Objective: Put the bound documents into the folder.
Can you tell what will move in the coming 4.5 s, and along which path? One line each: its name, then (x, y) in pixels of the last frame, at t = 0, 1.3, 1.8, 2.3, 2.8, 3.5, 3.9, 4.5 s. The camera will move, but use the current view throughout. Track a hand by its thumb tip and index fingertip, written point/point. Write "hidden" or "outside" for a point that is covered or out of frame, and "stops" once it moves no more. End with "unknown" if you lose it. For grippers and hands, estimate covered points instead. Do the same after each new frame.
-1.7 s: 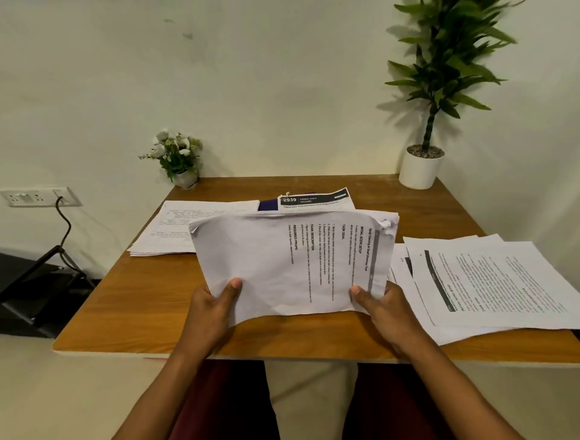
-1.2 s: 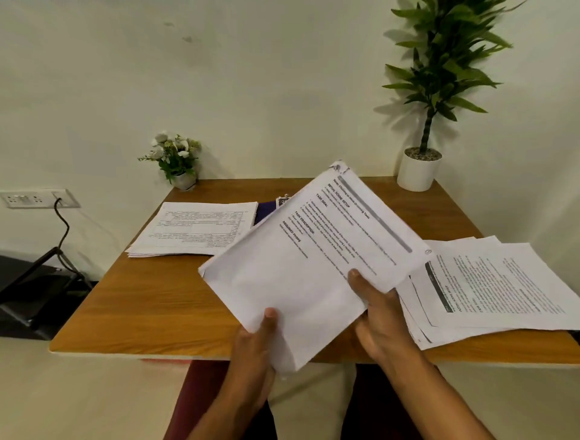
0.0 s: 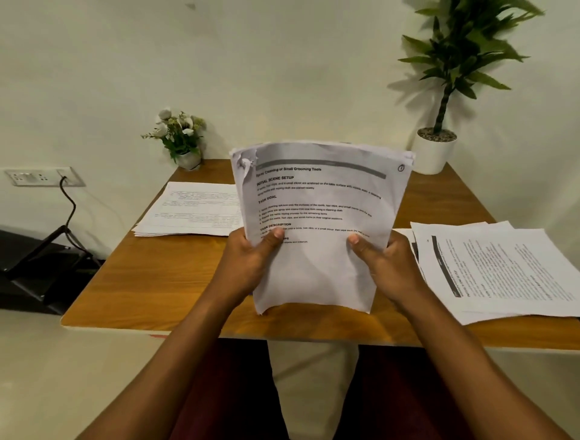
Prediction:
paper stack with gray header stripe: (317, 227) (247, 308) (250, 307) (247, 305) (251, 309) stops
small blue and silver stapler: hidden (321, 267) (336, 246) (310, 221) (304, 225) (291, 226) (292, 227) (312, 217)
left hand: (280, 227)/(283, 216) (252, 255)/(244, 263) (254, 255)/(246, 257) (253, 255)/(249, 257) (253, 255)/(250, 257) (253, 255)/(250, 258) (253, 254)/(250, 257) (252, 255)/(247, 266)
right hand: (351, 230)/(356, 223) (315, 278)/(313, 260) (335, 255)/(333, 254) (311, 224)/(310, 215) (306, 227)/(304, 220) (293, 227)/(294, 220) (293, 228)/(295, 221) (327, 208)/(321, 203)

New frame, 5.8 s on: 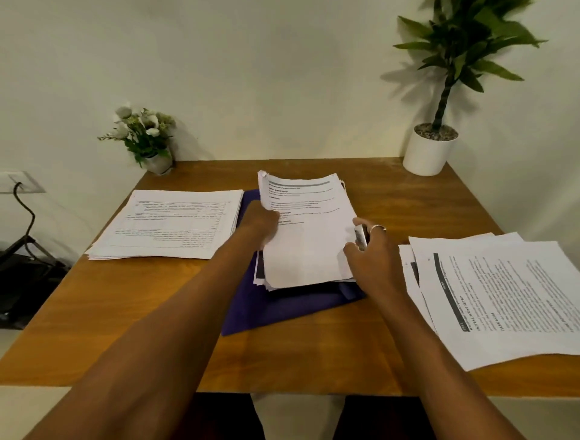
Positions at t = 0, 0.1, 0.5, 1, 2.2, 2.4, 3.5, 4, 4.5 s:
paper stack with printed tables: (170, 222) (170, 222) (170, 222) (170, 222) (164, 222) (172, 202) (293, 251) (298, 243) (299, 241)
small blue and silver stapler: (361, 237) (355, 236) (312, 230) hidden (290, 261) (290, 261) hidden hidden hidden
left hand: (276, 213)/(276, 209) (277, 214)/(275, 203) (209, 248)/(219, 225) (214, 258)/(206, 225) (210, 254)/(208, 222) (185, 215)/(168, 187) (240, 246)/(249, 240) (263, 295)/(267, 282) (261, 296)/(264, 282)
right hand: (350, 240)/(357, 218) (348, 239)/(356, 215) (312, 238)/(318, 203) (293, 253)/(292, 226) (217, 240)/(219, 230) (230, 215)/(229, 204) (332, 247)/(332, 241) (330, 302)/(332, 295) (330, 301)/(335, 286)

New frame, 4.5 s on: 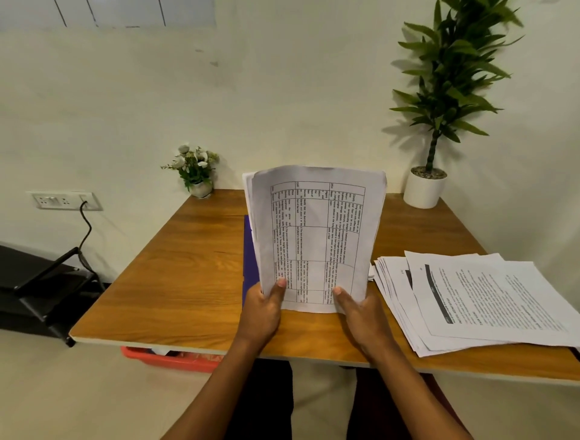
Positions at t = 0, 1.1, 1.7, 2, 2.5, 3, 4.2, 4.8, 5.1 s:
paper stack with printed tables: (314, 241) (320, 242) (316, 248) (315, 249) (295, 223) (320, 237) (307, 248) (339, 218) (331, 222)
left hand: (284, 278)/(286, 269) (279, 235)/(285, 237) (287, 262)/(287, 251) (284, 269)/(286, 259) (300, 257)/(290, 240) (255, 233)/(254, 218) (256, 273)/(256, 262) (268, 260)/(258, 244) (285, 231)/(284, 215)
right hand: (337, 285)/(341, 277) (354, 242)/(357, 233) (344, 263)/(349, 256) (342, 275)/(344, 269) (333, 249)/(343, 229) (374, 241)/(378, 233) (364, 263)/(369, 259) (353, 248)/(359, 227) (356, 242)/(359, 230)

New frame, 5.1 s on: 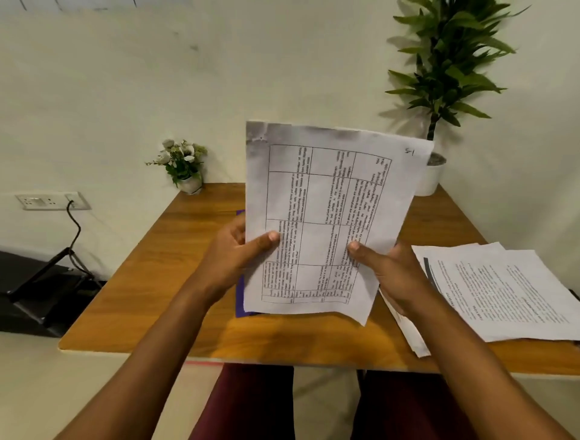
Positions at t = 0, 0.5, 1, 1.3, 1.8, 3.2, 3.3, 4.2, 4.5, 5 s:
paper stack with printed tables: (324, 222) (318, 239) (314, 245) (308, 249) (280, 223) (305, 265) (304, 261) (318, 341) (305, 352) (299, 355)
left hand: (275, 236)/(274, 217) (284, 260)/(288, 252) (283, 273)/(284, 261) (279, 262)/(282, 252) (268, 251)/(265, 238) (246, 287)/(251, 276) (246, 284)/(250, 273) (261, 279)/(266, 273) (269, 279)/(274, 284) (271, 282)/(274, 287)
right hand: (351, 243)/(354, 231) (348, 258)/(346, 252) (346, 272)/(344, 263) (345, 270)/(342, 263) (344, 264)/(346, 245) (360, 279)/(362, 271) (358, 275)/(360, 266) (332, 281)/(333, 273) (333, 291)/(335, 282) (302, 264)/(316, 256)

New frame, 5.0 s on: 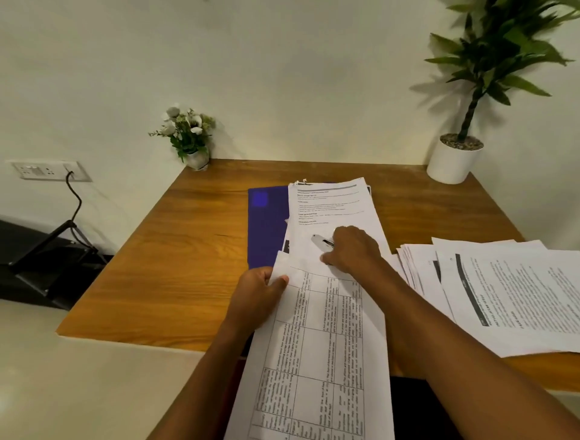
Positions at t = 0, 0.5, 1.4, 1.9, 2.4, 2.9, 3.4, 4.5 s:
paper stack with printed tables: (315, 354) (317, 350) (315, 349) (314, 350) (314, 349) (313, 348) (299, 341) (343, 229)
small blue and silver stapler: (324, 242) (316, 228) (307, 250) (306, 253) (304, 251) (334, 232) (391, 258) (400, 299)
left hand: (286, 273)/(289, 278) (283, 273)/(286, 280) (281, 268)/(279, 283) (281, 270)/(281, 281) (282, 269)/(281, 281) (281, 273)/(288, 269) (264, 258)/(273, 258) (304, 217)/(293, 231)
right hand: (319, 254)/(334, 246) (315, 233)/(307, 225) (304, 247)/(302, 239) (303, 252)/(300, 244) (301, 249)/(297, 238) (335, 222)/(325, 216) (381, 255)/(385, 243) (370, 231)/(375, 220)

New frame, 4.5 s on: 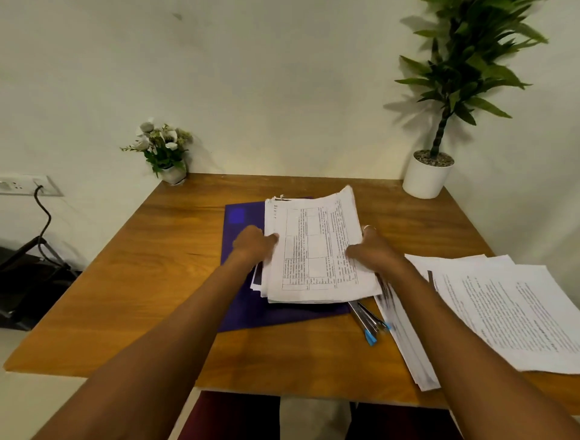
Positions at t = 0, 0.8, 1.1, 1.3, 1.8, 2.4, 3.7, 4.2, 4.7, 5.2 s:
paper stack with black header stripe: (494, 310) (494, 310) (494, 310) (494, 310) (485, 318) (469, 314) (456, 321) (479, 303) (408, 229) (289, 276)
left hand: (279, 234)/(268, 249) (296, 244)/(285, 226) (377, 285)/(376, 277) (419, 323)/(413, 301) (437, 325)/(403, 280) (440, 331)/(400, 274) (431, 329)/(399, 283) (436, 322)/(412, 279) (377, 245)/(370, 237) (257, 263)/(261, 245)
right hand: (344, 249)/(349, 238) (350, 252)/(352, 239) (416, 279)/(417, 273) (451, 291)/(462, 280) (433, 319)/(428, 298) (484, 284)/(528, 276) (494, 300)/(530, 292) (537, 288)/(538, 280) (451, 266)/(451, 253) (357, 253)/(362, 235)

